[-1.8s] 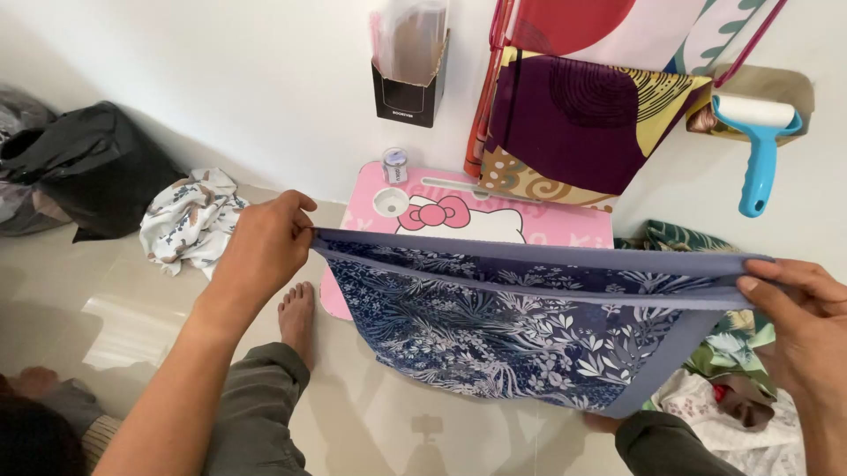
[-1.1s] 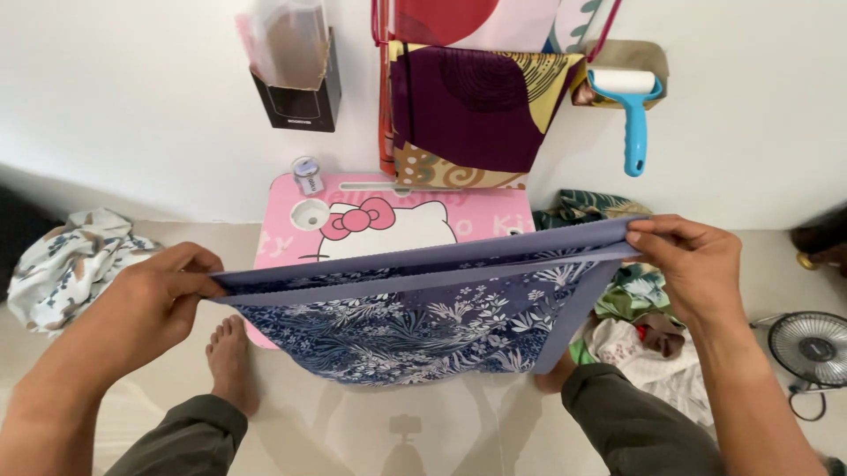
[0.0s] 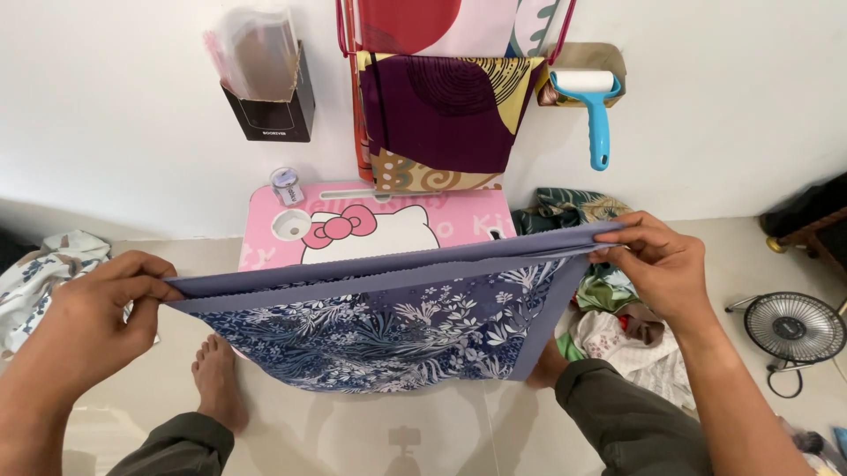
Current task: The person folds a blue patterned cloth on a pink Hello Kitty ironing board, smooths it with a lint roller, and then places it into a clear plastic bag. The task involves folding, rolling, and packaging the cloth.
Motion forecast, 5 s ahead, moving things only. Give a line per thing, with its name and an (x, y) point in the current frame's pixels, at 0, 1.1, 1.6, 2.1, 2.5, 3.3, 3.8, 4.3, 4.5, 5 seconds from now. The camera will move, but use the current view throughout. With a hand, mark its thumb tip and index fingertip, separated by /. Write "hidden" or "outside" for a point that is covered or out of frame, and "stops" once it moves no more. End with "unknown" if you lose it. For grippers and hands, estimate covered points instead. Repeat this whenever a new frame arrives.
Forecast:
blue floral patterned cloth: (394, 317) (411, 327) (398, 342) (386, 384) (389, 349) (384, 222) (380, 238) (376, 265) (379, 231) (376, 275)
left hand: (139, 304)/(173, 299) (183, 324)/(181, 321) (99, 302)/(88, 303) (15, 337)/outside (112, 284)/(124, 273) (174, 153)/(174, 160) (233, 157)/(236, 153) (234, 166)/(234, 163) (230, 162)/(226, 159) (120, 296)/(138, 289)
right hand: (601, 250)/(599, 239) (646, 258)/(655, 241) (667, 248)/(675, 229) (711, 254)/(732, 245) (625, 234)/(639, 226) (555, 145)/(557, 142) (514, 143)/(516, 141) (521, 161)/(525, 158) (530, 144)/(534, 138) (669, 246)/(649, 229)

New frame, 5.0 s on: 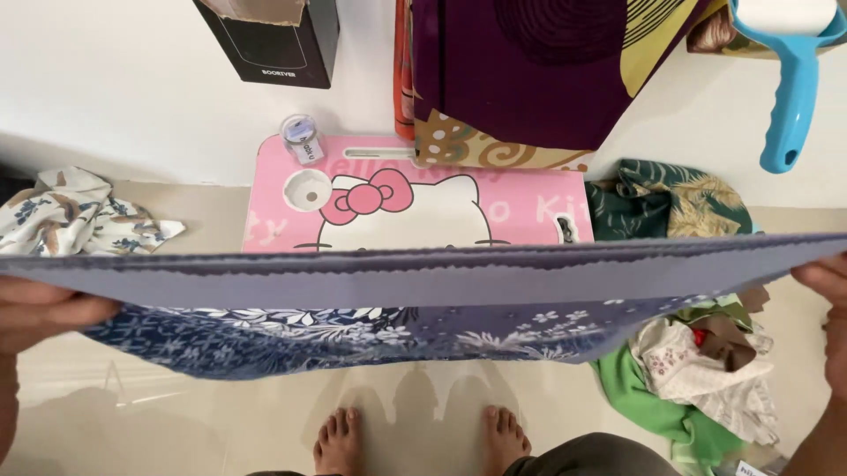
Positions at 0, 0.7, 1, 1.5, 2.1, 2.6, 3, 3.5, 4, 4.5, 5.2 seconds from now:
blue floral patterned cloth: (417, 307) (430, 239) (424, 252) (420, 265) (423, 248) (422, 236) (421, 233) (426, 234) (417, 237) (414, 234) (419, 241)
left hand: (94, 306)/(114, 299) (240, 101)/(235, 105) (222, 161)/(219, 165) (257, 325)/(259, 326) (286, 189)/(279, 181) (303, 238)/(303, 209) (290, 300)/(292, 265) (276, 289)/(286, 278) (258, 259)/(264, 248) (256, 266)/(261, 255) (264, 309)/(256, 305)
right hand: (838, 306)/(805, 270) (649, 98)/(662, 104) (687, 146)/(686, 144) (597, 311)/(593, 313) (530, 190)/(530, 182) (526, 205)/(525, 180) (504, 295)/(498, 268) (488, 286)/(485, 263) (332, 274)/(326, 235) (555, 254)/(548, 243) (570, 287)/(555, 277)

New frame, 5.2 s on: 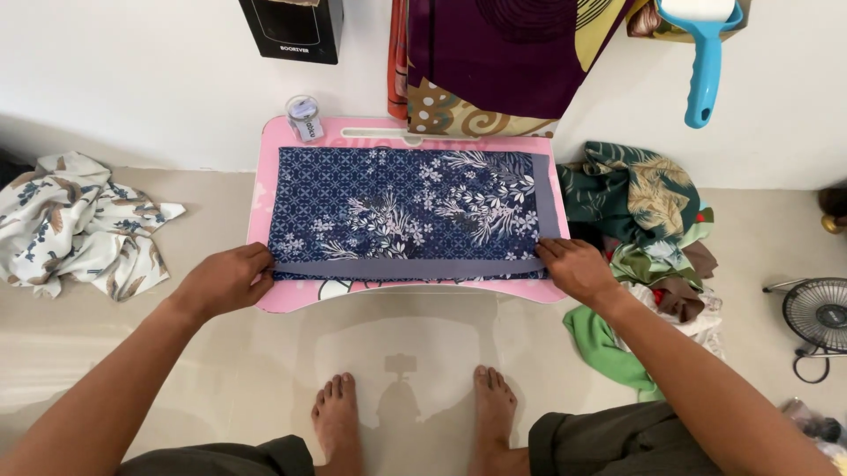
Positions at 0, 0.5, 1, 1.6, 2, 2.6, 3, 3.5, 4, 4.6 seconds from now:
blue floral patterned cloth: (413, 214) (413, 215) (411, 222) (403, 238) (407, 236) (396, 236) stops
left hand: (270, 278)/(262, 274) (287, 292)/(287, 255) (280, 295)/(303, 268) (238, 253)/(260, 233) (240, 231)/(267, 220) (247, 217)/(259, 212) (254, 225)/(261, 220) stops
right hand: (550, 256)/(536, 248) (559, 268)/(543, 243) (520, 283)/(507, 257) (565, 237)/(547, 225) (557, 233)/(544, 231) (517, 229)/(521, 239) (506, 298)/(506, 296) (530, 283)/(534, 276) (547, 277)/(546, 269) (536, 269)/(536, 268)

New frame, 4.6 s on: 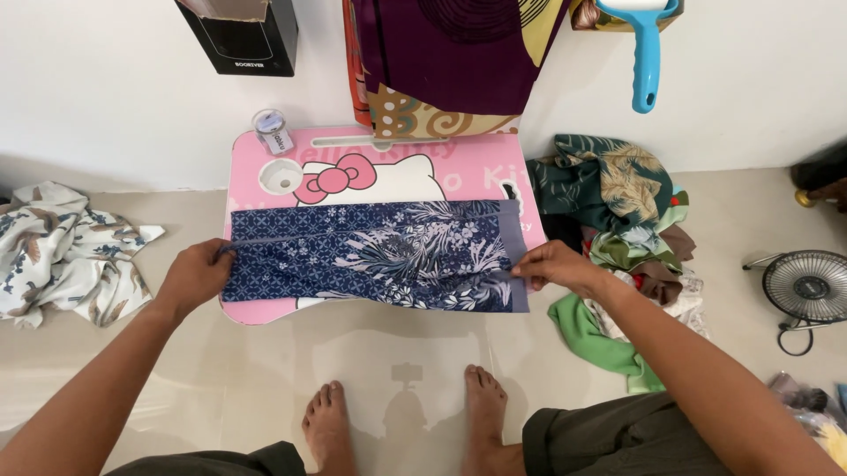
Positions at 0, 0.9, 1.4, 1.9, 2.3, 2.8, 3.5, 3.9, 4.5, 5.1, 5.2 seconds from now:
blue floral patterned cloth: (376, 253) (371, 252) (376, 250) (367, 251) (288, 208) (231, 169) (366, 243) (368, 244) (363, 243) (368, 241) (372, 241)
left hand: (229, 255)/(237, 249) (221, 246)/(233, 243) (221, 231)/(242, 232) (215, 214)/(239, 212) (98, 119)/(123, 115) outside (229, 178)/(229, 176) (249, 180)/(244, 164) (451, 209)/(447, 209) (467, 211)/(457, 219) (471, 208)/(458, 220)
right hand: (513, 273)/(513, 272) (444, 259)/(449, 242) (331, 270)/(335, 239) (368, 272)/(375, 259) (418, 248)/(432, 239) (476, 234)/(478, 233) (470, 182)/(471, 178) (488, 208)/(502, 222) (489, 217)/(500, 223) (480, 222)/(495, 207) (471, 225)/(480, 206)

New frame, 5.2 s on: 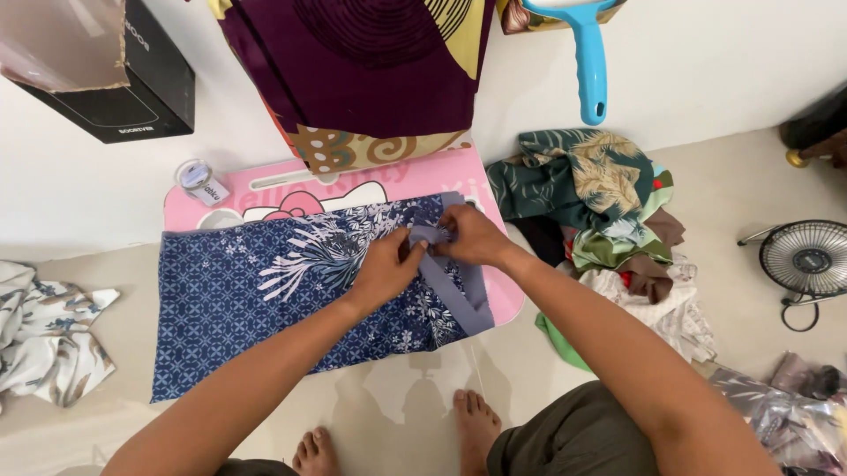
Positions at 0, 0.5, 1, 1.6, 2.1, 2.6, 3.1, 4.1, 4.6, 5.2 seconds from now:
left hand: (423, 242)/(412, 256) (435, 327)/(424, 280) (433, 328)/(419, 274) (427, 319)/(416, 270) (426, 320)/(414, 270) (426, 320)/(414, 270) (428, 318)/(413, 268) (415, 315)/(408, 312) stops
right hand: (431, 253)/(441, 229) (456, 225)/(448, 219) (440, 257)/(445, 250) (447, 320)/(440, 312) (473, 329)/(462, 319) (459, 320)/(458, 315) (473, 304)/(462, 298) (461, 295)/(455, 285) (455, 283)/(462, 280) (476, 338)/(471, 334)

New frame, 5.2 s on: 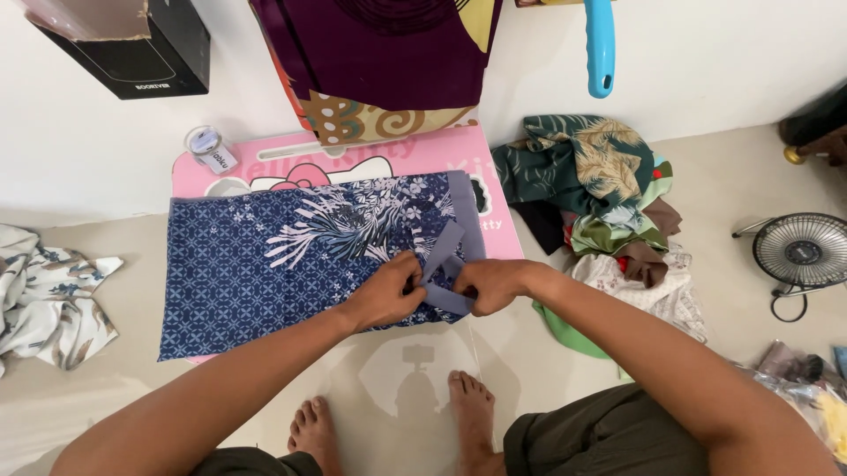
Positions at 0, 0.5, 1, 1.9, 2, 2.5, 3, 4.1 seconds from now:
left hand: (423, 289)/(414, 286) (405, 322)/(432, 284) (399, 308)/(427, 286) (468, 295)/(468, 289) (469, 291)/(460, 292) (466, 280)/(468, 271) (462, 268)/(456, 262) (455, 250)/(441, 259)
right hand: (477, 309)/(473, 306) (478, 316)/(475, 312) (491, 313)/(482, 315) (491, 357)/(468, 323) (490, 359)/(470, 326) (485, 307)/(482, 303) (474, 288)/(476, 278) (477, 285)/(472, 271)

